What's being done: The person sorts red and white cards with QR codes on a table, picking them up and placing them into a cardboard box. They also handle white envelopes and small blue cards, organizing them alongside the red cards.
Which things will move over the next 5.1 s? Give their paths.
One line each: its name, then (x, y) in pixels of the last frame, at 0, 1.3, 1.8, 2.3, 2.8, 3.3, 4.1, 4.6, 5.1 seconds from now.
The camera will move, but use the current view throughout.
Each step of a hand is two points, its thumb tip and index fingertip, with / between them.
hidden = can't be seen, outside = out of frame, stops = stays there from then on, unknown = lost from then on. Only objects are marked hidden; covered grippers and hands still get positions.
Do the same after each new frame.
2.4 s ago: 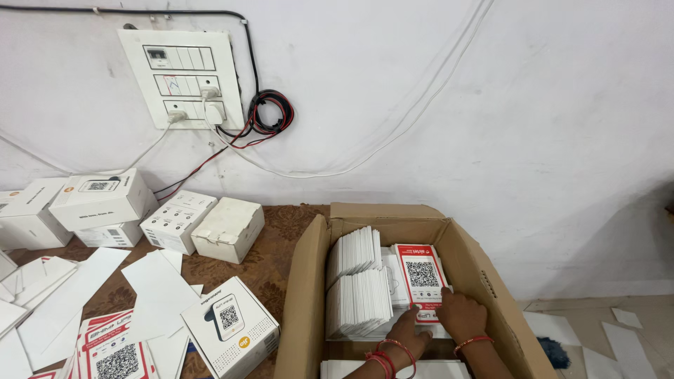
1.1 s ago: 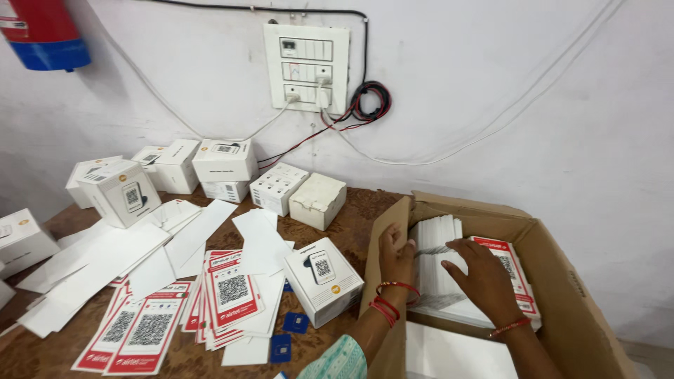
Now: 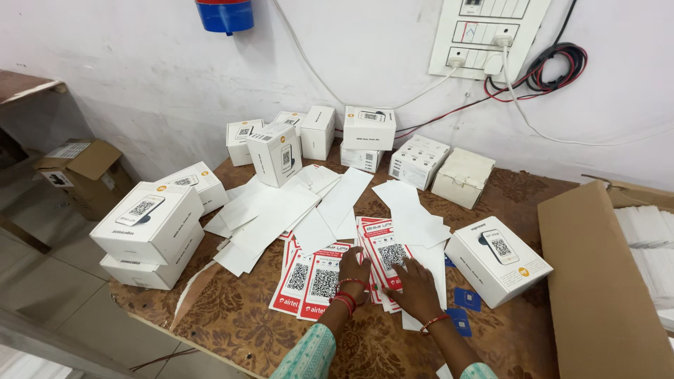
bunch of red and white QR cards: (391, 256) (392, 256) (395, 268) (395, 275) (377, 270) (376, 283) (351, 268) (350, 271) (344, 267)
left hand: (368, 259)/(360, 249) (383, 279)/(378, 262) (379, 280)/(372, 263) (390, 293)/(381, 274) (380, 288)/(377, 277) (353, 281)/(338, 267) (341, 276)/(345, 273) stops
right hand: (385, 290)/(395, 264) (388, 276)/(412, 258) (415, 286)/(426, 277) (406, 285)/(416, 270) (383, 288)/(382, 288) (387, 291)/(391, 302) (383, 314)/(400, 292) (388, 299)/(391, 282) (409, 290)/(414, 293)

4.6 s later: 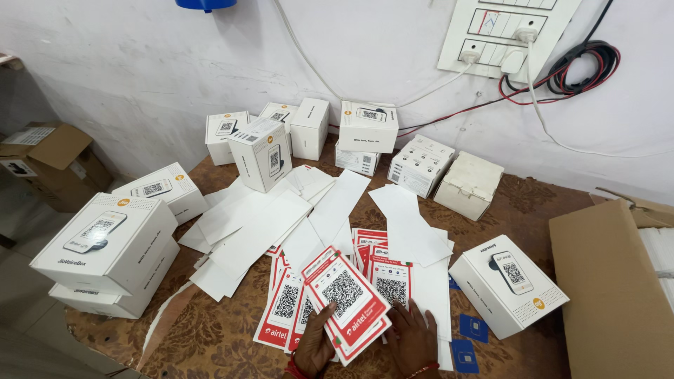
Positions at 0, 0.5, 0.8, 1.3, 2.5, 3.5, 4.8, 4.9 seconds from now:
right hand: (387, 327)/(389, 306) (410, 317)/(415, 319) (402, 330)/(410, 324) (404, 301)/(405, 300) (379, 333)/(386, 303) (383, 322)/(406, 288) (418, 320)/(416, 305) (427, 311)/(423, 299)

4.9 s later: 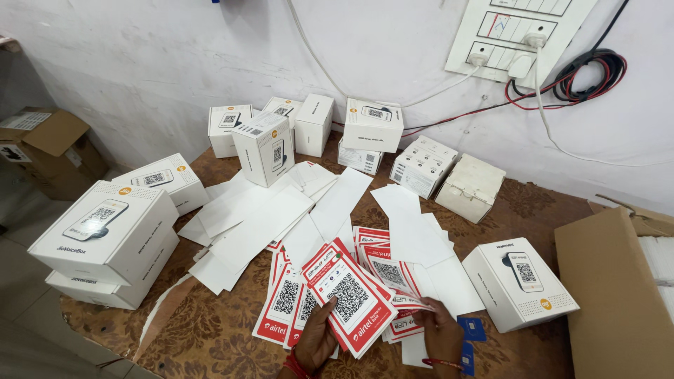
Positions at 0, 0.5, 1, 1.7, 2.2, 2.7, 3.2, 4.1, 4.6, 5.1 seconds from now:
bunch of red and white QR cards: (349, 296) (365, 307) (372, 281) (358, 275) (358, 274) (361, 281) (369, 290) (376, 295) (374, 298) (391, 298)
red and white QR card: (392, 277) (400, 259) hidden hidden hidden hidden hidden hidden hidden hidden
few red and white QR cards: hidden hidden (400, 278) (400, 278) (404, 286) (416, 313) (454, 268) hidden hidden hidden
left hand: (332, 297)/(341, 291) (353, 300)/(356, 294) (364, 285)/(359, 288) (341, 279)/(350, 278) (342, 278)/(352, 277) (345, 286)/(349, 287) (356, 294)/(360, 286) (361, 305)/(364, 289) (370, 320)/(362, 299) (375, 328)/(359, 308)
right hand: (427, 310)/(423, 298) (431, 290)/(429, 285) (403, 305)/(408, 288) (378, 332)/(406, 292) (393, 337)/(424, 293) (441, 331)/(445, 326) (492, 305)/(498, 302) (395, 311)/(397, 300) (392, 324)/(395, 309) (398, 334)/(401, 322)

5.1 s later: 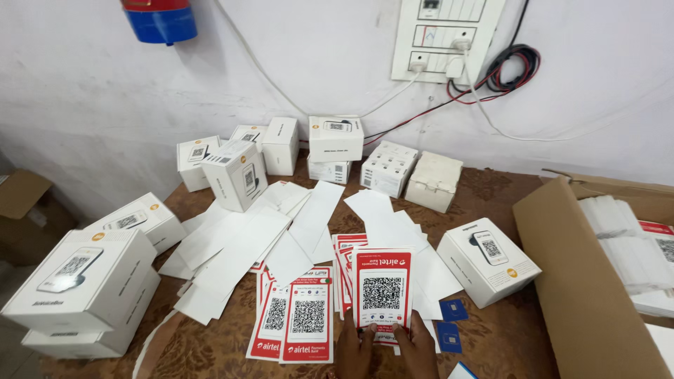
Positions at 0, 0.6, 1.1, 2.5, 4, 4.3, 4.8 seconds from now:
bunch of red and white QR cards: (382, 292) (560, 281) outside outside outside hidden hidden
left hand: (372, 323)/(354, 307) (534, 313)/(516, 282) outside outside/(657, 315) (466, 296)/(447, 275) (372, 297)/(352, 279) (299, 306)/(261, 294)
right hand: (394, 325)/(395, 313) (562, 326)/(583, 293) outside outside (498, 316)/(481, 296) (400, 310)/(393, 295) (348, 329)/(351, 311)

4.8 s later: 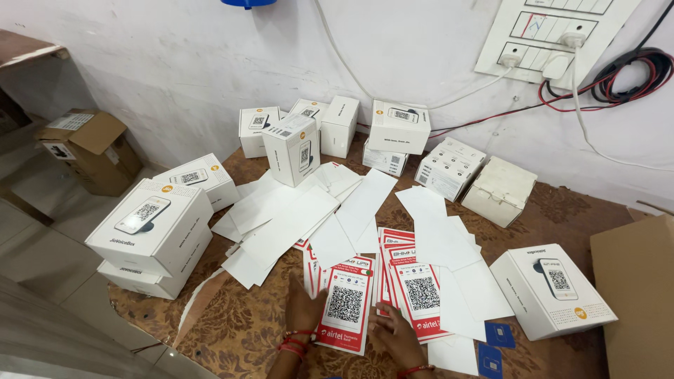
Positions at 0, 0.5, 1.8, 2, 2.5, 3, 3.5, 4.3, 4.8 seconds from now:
bunch of red and white QR cards: (344, 304) (347, 304) (301, 268) stops
left hand: (326, 292)/(290, 273) (338, 285)/(327, 277) (290, 269)/(298, 263) (288, 270)/(300, 264) stops
right hand: (372, 326)/(377, 308) (374, 322)/(379, 308) (320, 324)/(335, 287) (319, 324)/(333, 288) (346, 323)/(349, 293) (349, 315)/(344, 291) (339, 316)/(341, 290) (344, 307)/(343, 300) (335, 322)/(337, 303)

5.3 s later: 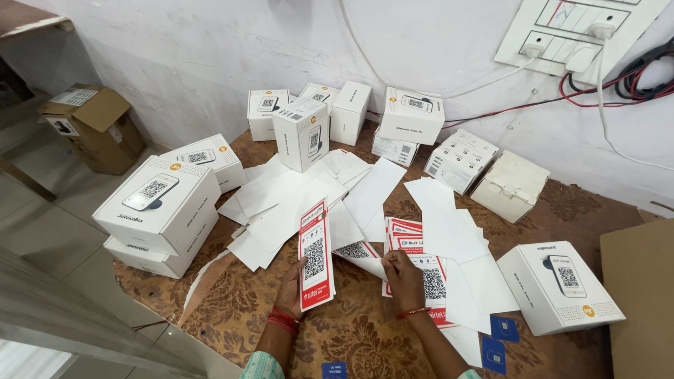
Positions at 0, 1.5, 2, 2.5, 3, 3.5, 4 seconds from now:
bunch of red and white QR cards: (315, 257) (359, 259) (358, 261) (365, 274) (369, 272) (377, 278) (377, 276)
red and white QR card: (433, 284) (438, 289) (437, 292) (437, 296) (442, 293) (456, 284) (385, 294)
left hand: (303, 259)/(314, 256) (343, 272)/(344, 262) (343, 275)/(344, 262) (346, 282)/(349, 272) (351, 282)/(354, 275) (363, 284)/(365, 278) (370, 285)/(370, 281)
right hand: (385, 261)/(386, 262) (411, 311)/(436, 278) (419, 310)/(446, 283) (425, 313)/(445, 297) (432, 309)/(446, 300) (457, 295)/(459, 297) (391, 304)/(396, 287)

